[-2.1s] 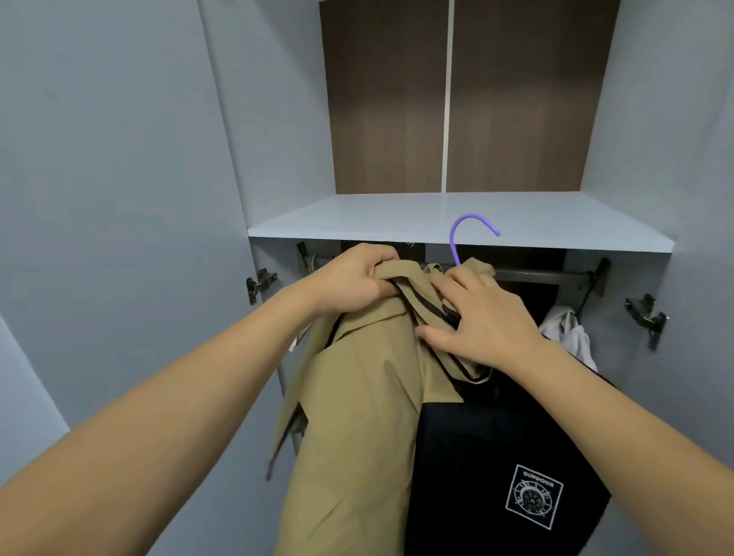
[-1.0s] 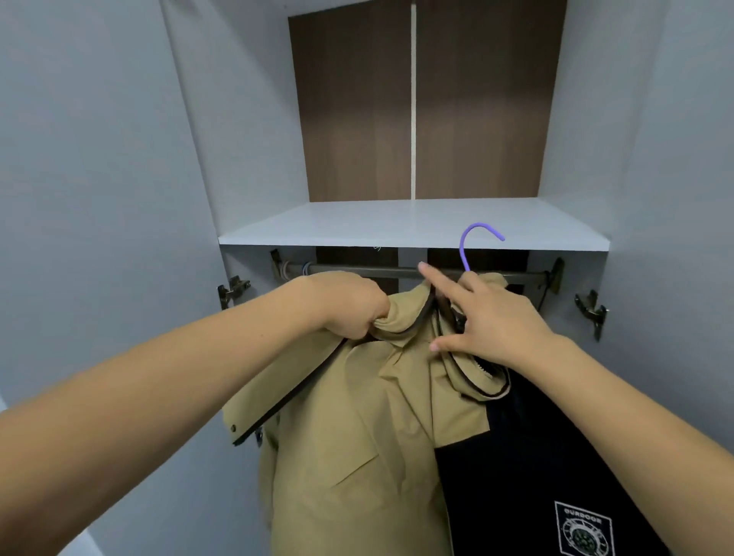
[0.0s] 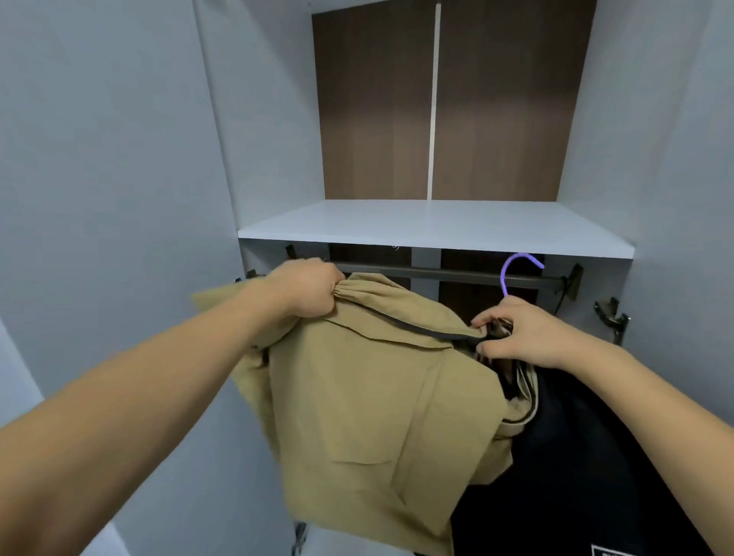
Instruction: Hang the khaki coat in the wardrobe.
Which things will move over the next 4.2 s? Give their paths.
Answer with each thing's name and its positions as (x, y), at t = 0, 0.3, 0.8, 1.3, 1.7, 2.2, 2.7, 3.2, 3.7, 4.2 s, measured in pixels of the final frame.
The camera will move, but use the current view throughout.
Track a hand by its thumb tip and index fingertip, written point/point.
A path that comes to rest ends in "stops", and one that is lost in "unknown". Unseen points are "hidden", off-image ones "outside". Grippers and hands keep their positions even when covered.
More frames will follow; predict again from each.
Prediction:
khaki and black coat: (442, 424) (427, 412) (424, 415) (433, 412) (442, 411) (447, 423) (437, 433) (424, 441) (429, 457) (428, 454)
purple hanger: (503, 287) (458, 275) (436, 276) (423, 276) (451, 261) (453, 272) (441, 283) (427, 291) (414, 324) (427, 315)
left hand: (323, 296)/(333, 301) (378, 280)/(382, 283) (342, 300)/(354, 295) (395, 288)/(397, 295) (364, 258)/(352, 267) (395, 251)/(411, 266) (384, 311)/(401, 294) (350, 311)/(366, 287) (325, 270)/(351, 286) (381, 305)/(393, 301)
right hand: (473, 351)/(470, 333) (412, 324)/(414, 279) (428, 316)/(428, 329) (410, 328)/(410, 328) (442, 329)/(441, 338) (439, 333)/(436, 347) (434, 333)/(424, 351) (433, 332)/(420, 356) (392, 362)/(396, 350) (417, 336)/(408, 329)

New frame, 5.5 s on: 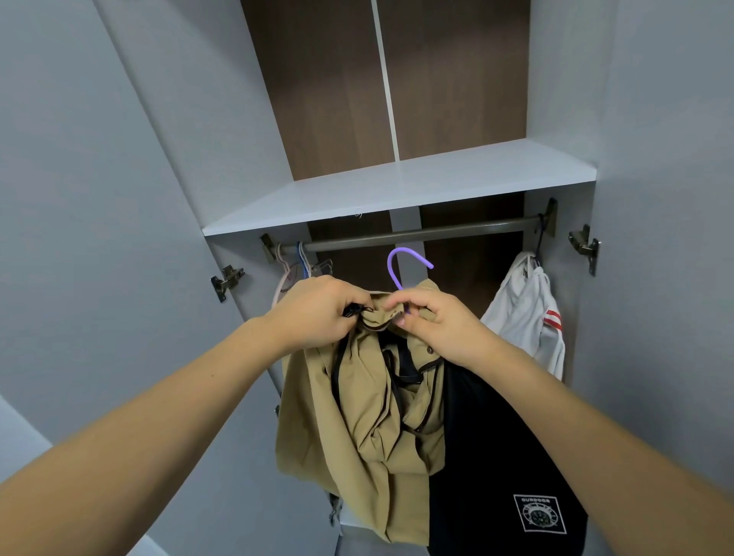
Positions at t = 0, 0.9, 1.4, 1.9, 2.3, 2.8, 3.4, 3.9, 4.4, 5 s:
khaki and black coat: (430, 430) (427, 419) (430, 414) (438, 421) (437, 424) (433, 429) (411, 424) (412, 420) (413, 406) (414, 404)
purple hanger: (396, 280) (366, 278) (361, 276) (366, 277) (369, 276) (367, 281) (361, 263) (357, 263) (363, 252) (371, 250)
left hand: (354, 312)/(372, 317) (344, 298)/(345, 287) (347, 291)/(346, 292) (355, 300)/(352, 296) (365, 301)/(360, 298) (369, 306)/(365, 307) (329, 310)/(340, 298) (345, 306)/(331, 314) (344, 307)/(331, 312) (367, 303)/(358, 299)
right hand: (392, 314)/(379, 304) (376, 299)/(386, 316) (371, 295)/(380, 314) (375, 296)/(383, 315) (382, 291)/(389, 310) (382, 301)/(383, 315) (366, 280)/(363, 294) (364, 279)/(366, 294) (367, 267)/(373, 283) (376, 260)/(369, 271)

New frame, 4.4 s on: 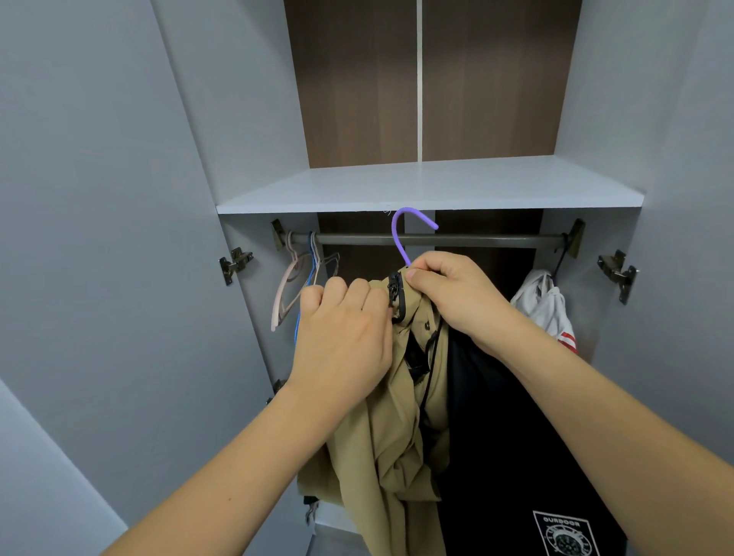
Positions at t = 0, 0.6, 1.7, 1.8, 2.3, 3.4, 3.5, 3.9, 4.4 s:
khaki and black coat: (445, 424) (444, 421) (449, 425) (448, 422) (429, 430) (441, 423) (442, 416) (444, 411) (446, 433)
purple hanger: (403, 252) (411, 251) (426, 296) (421, 297) (405, 302) (389, 279) (405, 293) (399, 270) (448, 305)
left hand: (379, 309)/(364, 313) (403, 307)/(390, 301) (388, 299)/(398, 291) (380, 289)/(388, 283) (373, 284)/(382, 279) (375, 281)/(373, 275) (348, 260)/(345, 256) (344, 290)/(340, 234) (348, 318)/(338, 326)
right hand: (405, 269)/(409, 287) (416, 262)/(406, 273) (430, 332)/(423, 345) (411, 333)/(420, 343) (397, 347)/(417, 352) (400, 318)/(411, 335) (406, 325)/(416, 340) (398, 293)/(411, 308) (453, 335)/(437, 317)

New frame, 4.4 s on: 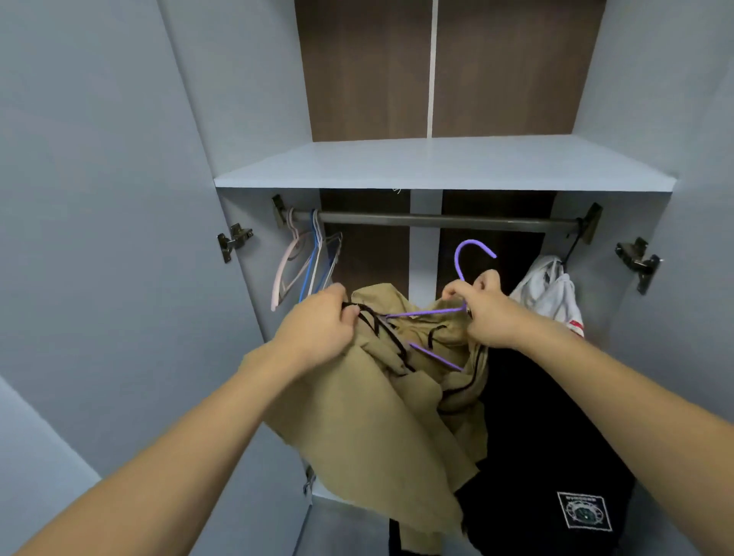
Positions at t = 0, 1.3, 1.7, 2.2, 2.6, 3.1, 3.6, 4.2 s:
khaki and black coat: (453, 424) (376, 463) (381, 467) (368, 457) (379, 437) (416, 409) (420, 432) (420, 414)
purple hanger: (459, 292) (407, 317) (393, 323) (408, 319) (433, 275) (439, 259) (419, 266) (459, 298)
left hand: (354, 303)/(343, 311) (335, 332)/(334, 331) (345, 340)/(344, 343) (323, 340)/(318, 350) (326, 381)/(325, 379) (400, 331)/(383, 354) (337, 344)/(338, 381) (289, 294)/(298, 284)
right hand: (462, 323)/(447, 304) (354, 346)/(365, 350) (363, 346)/(367, 362) (386, 340)/(394, 356) (403, 290)/(410, 309) (408, 282)/(416, 299) (390, 294)/(398, 316) (421, 337)/(443, 350)

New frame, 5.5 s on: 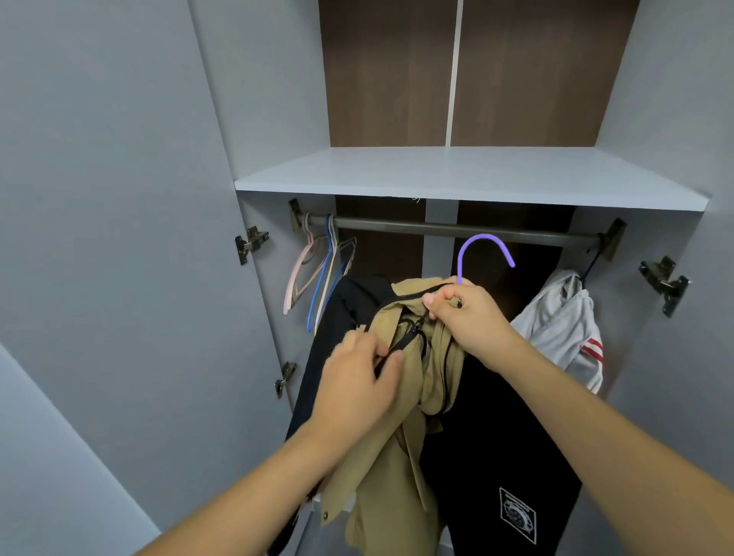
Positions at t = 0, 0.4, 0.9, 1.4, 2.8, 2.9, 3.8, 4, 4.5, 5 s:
khaki and black coat: (430, 418) (451, 419) (441, 411) (431, 416) (423, 449) (422, 449) (435, 439) (435, 448) (416, 451) (423, 420)
purple hanger: (460, 275) (464, 272) (486, 262) (443, 258) (417, 303) (413, 306) (451, 263) (456, 256) (458, 252) (440, 292)
left hand: (395, 350)/(387, 352) (417, 333)/(413, 351) (389, 323)/(373, 346) (399, 330)/(382, 347) (383, 346)/(371, 363) (381, 348)/(369, 365) (394, 366)/(382, 383) (392, 377)/(379, 395) (380, 404)/(365, 418) (375, 337)/(361, 337)
right hand: (423, 295)/(428, 318) (423, 300)/(435, 315) (447, 286)/(454, 305) (406, 283)/(415, 302) (418, 314)/(412, 322) (415, 318)/(411, 327) (414, 313)/(433, 326) (422, 303)/(437, 317) (414, 279)/(424, 301) (429, 227)/(418, 238)

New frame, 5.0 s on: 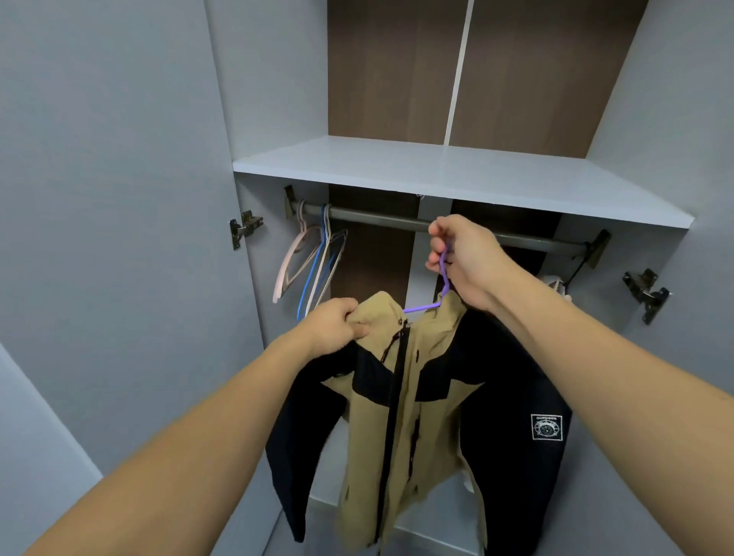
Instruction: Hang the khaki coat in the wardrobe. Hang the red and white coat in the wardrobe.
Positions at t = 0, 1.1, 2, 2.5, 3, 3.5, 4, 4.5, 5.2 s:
khaki and black coat: (419, 413) (388, 411) (448, 380) (501, 318) (505, 335) (507, 385) (494, 373) (494, 373) hidden
purple hanger: (444, 289) (402, 277) (478, 264) (523, 249) (542, 278) (541, 278) (541, 278) (541, 278) hidden
left hand: (373, 329)/(358, 329) (376, 317)/(371, 332) (440, 324)/(446, 334) (506, 307)/(509, 312) (536, 342)/(529, 332) (524, 345)/(512, 338) (519, 402)/(522, 379) outside unknown
right hand: (437, 224)/(426, 234) (406, 204)/(389, 228) (479, 259)/(477, 243) (526, 250)/(522, 228) (546, 281)/(542, 271) (568, 303)/(571, 292) (583, 426)/(598, 399) outside unknown

